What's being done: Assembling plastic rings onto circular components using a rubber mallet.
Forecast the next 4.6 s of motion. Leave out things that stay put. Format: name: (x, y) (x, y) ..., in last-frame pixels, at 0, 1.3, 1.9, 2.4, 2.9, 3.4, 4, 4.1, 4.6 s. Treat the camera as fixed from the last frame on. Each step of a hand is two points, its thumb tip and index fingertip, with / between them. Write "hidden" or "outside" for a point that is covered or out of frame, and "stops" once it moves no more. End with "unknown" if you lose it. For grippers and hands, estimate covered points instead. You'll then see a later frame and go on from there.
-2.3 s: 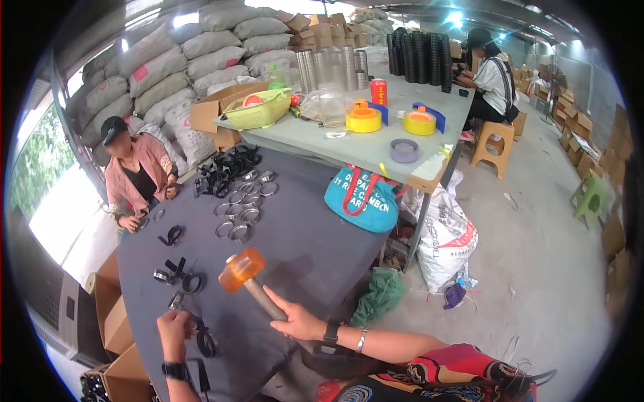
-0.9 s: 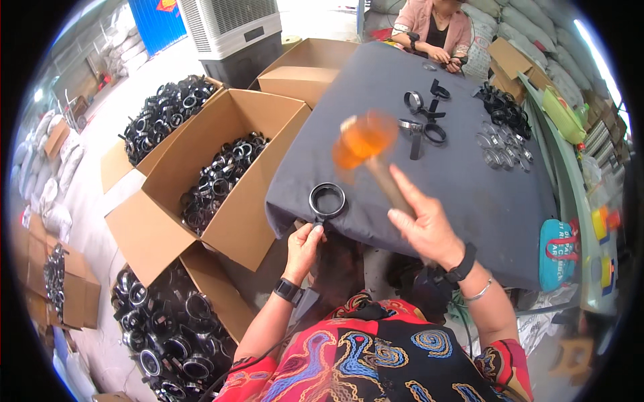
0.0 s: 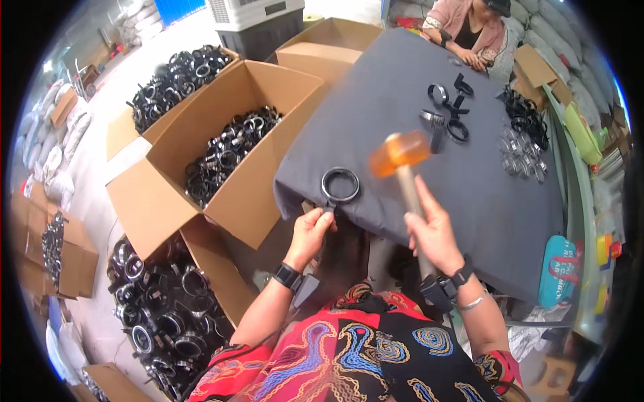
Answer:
orange rubber mallet with wooden handle: (404, 175) (365, 155) (440, 172) (496, 197) (494, 197) (496, 195) (378, 100) (366, 150) (385, 172)
black handled ring with metal band: (340, 186) (347, 185) (309, 159) hidden hidden hidden hidden hidden hidden
black handled ring with metal band: (433, 120) (433, 120) (433, 120) (433, 120) (427, 119) (366, 153) (332, 180) stops
left hand: (331, 215)/(332, 225) (333, 215)/(336, 225) (299, 177)/(305, 190) (357, 119)/(352, 115) (434, 128)/(420, 135) (353, 163)/(350, 175) (324, 209)/(329, 216) stops
right hand: (408, 217)/(418, 178) (383, 180)/(387, 133) (439, 217)/(452, 176) (479, 222)/(501, 202) (475, 228)/(497, 207) (479, 222)/(500, 200) (383, 179)/(387, 124) (376, 187)/(378, 146) (392, 215)/(398, 175)

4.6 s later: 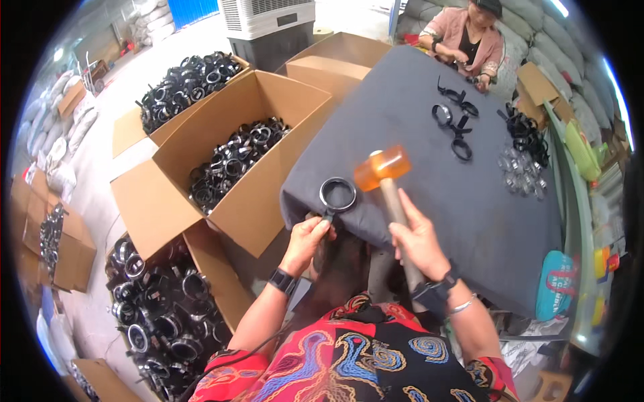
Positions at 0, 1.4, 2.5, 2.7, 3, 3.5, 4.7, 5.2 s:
orange rubber mallet with wooden handle: (388, 187) (464, 172) (503, 215) (503, 213) (502, 214) (500, 215) (399, 118) (430, 124)
black handled ring with metal band: (338, 194) (267, 120) hidden hidden hidden hidden hidden hidden
black handled ring with metal band: (442, 115) (442, 115) (442, 115) (442, 115) (441, 121) (417, 136) (338, 195) (340, 195)
black handled ring with metal band: (461, 150) hidden (454, 172) (459, 187) stops
left hand: (329, 223)/(332, 230) (272, 125)/(279, 133) (439, 185)/(438, 178) (441, 188)/(441, 182) (428, 135)/(411, 128) (393, 130)/(391, 128) (330, 222)/(334, 229) (333, 223)/(335, 232)
right hand: (394, 229)/(401, 190) (456, 214)/(474, 180) (483, 241)/(504, 223) (483, 238)/(505, 221) (482, 240)/(503, 222) (480, 240)/(503, 222) (411, 194)/(423, 132) (415, 199)/(430, 150)

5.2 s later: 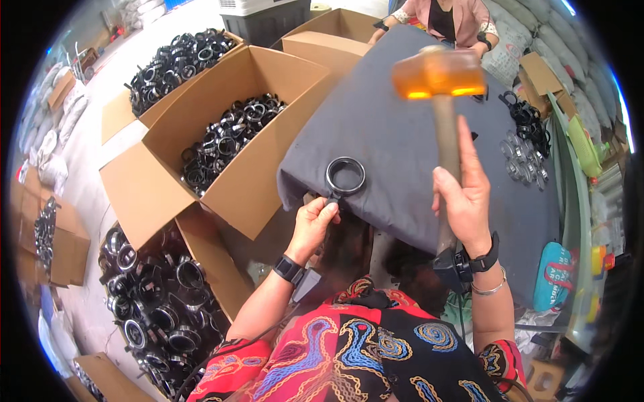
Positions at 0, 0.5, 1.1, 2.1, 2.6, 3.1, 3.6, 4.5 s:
orange rubber mallet with wooden handle: (443, 107) (434, 160) (364, 182) (403, 165) (442, 186) (506, 203) (504, 208) (498, 199)
black handled ring with metal band: (345, 175) (344, 175) (340, 182) (341, 180) (295, 129) hidden hidden hidden
black handled ring with metal band: (461, 175) (461, 175) (461, 175) (461, 175) (461, 175) (461, 175) (447, 173) (342, 161)
left hand: (336, 204)/(338, 213) (335, 205)/(337, 214) (336, 205)/(338, 213) (337, 202)/(338, 211) (288, 148)/(300, 161) (390, 121)/(385, 107) (446, 144)/(449, 142) (324, 183)/(327, 196)
right hand: (424, 182)/(441, 132) (421, 224)/(443, 178) (383, 232)/(375, 191) (409, 199)/(417, 160) (440, 240)/(456, 194) (485, 229)/(508, 211) (480, 235)/(505, 219) (481, 225)/(482, 217)

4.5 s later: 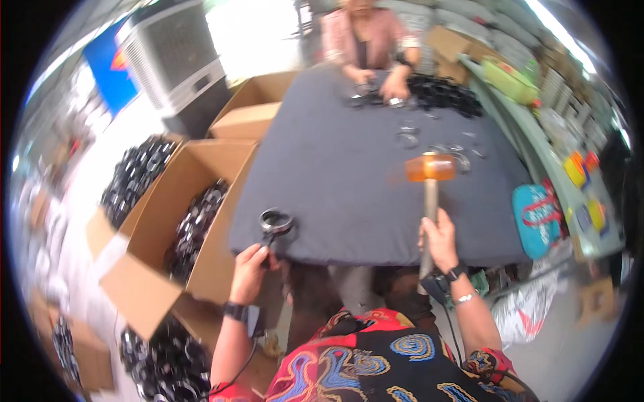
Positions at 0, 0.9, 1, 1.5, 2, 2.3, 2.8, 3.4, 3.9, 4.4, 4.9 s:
orange rubber mallet with wooden handle: (431, 187) (301, 168) (319, 152) (319, 232) (274, 237) (249, 225) (299, 145) (384, 190) (432, 201) (435, 204) (464, 197)
black handled ring with metal band: (276, 222) (276, 235) (277, 233) (274, 233) (274, 239) (274, 237) (273, 233) (202, 198) hidden hidden hidden
left hand: (267, 246)/(273, 255) (276, 262)/(283, 271) (277, 261)/(284, 270) (275, 259)/(284, 267) (276, 261)/(284, 268) (277, 259)/(285, 269) (275, 260)/(284, 269) (201, 206)/(213, 211) (273, 216)/(273, 218) (282, 217)/(278, 220) (278, 213)/(271, 213)
right hand: (424, 219)/(424, 211) (319, 214)/(318, 170) (328, 208)/(334, 158) (337, 269)/(330, 233) (312, 271)/(281, 240) (288, 252)/(263, 222) (309, 197)/(311, 147) (391, 229)/(397, 193) (429, 232)/(433, 210) (429, 225)/(429, 219) (459, 220)/(467, 205)

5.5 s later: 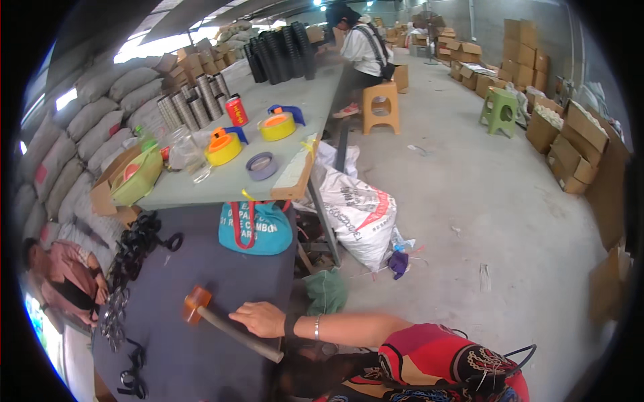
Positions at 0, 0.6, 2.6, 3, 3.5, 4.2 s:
left hand: outside (223, 393)/(226, 398) outside/(202, 401) outside unknown
right hand: (247, 326)/(232, 315) (245, 325)/(232, 315) (247, 317)/(234, 310) (247, 319)/(240, 317) (245, 293)/(233, 288) (248, 297)/(237, 291)

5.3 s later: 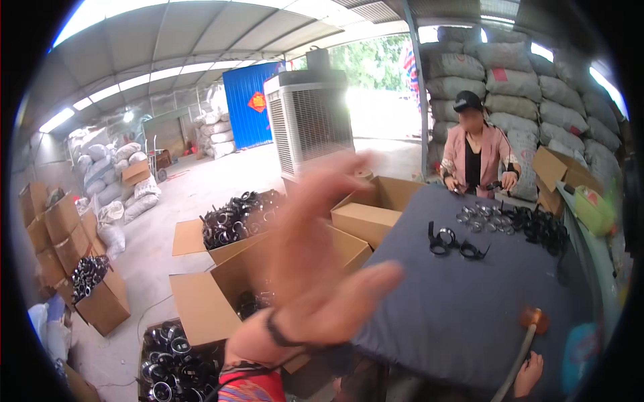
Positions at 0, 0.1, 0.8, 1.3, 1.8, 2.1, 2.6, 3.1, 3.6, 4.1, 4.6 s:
left hand: (397, 268)/(368, 183) (421, 257)/(423, 234) (447, 278)/(451, 284) (463, 304)/(461, 307) (466, 308)/(461, 312) (465, 312)/(458, 315) (461, 310)/(457, 312) (454, 313)/(452, 313) (454, 316)/(450, 316) (462, 313)/(460, 313) (462, 315)/(460, 314)

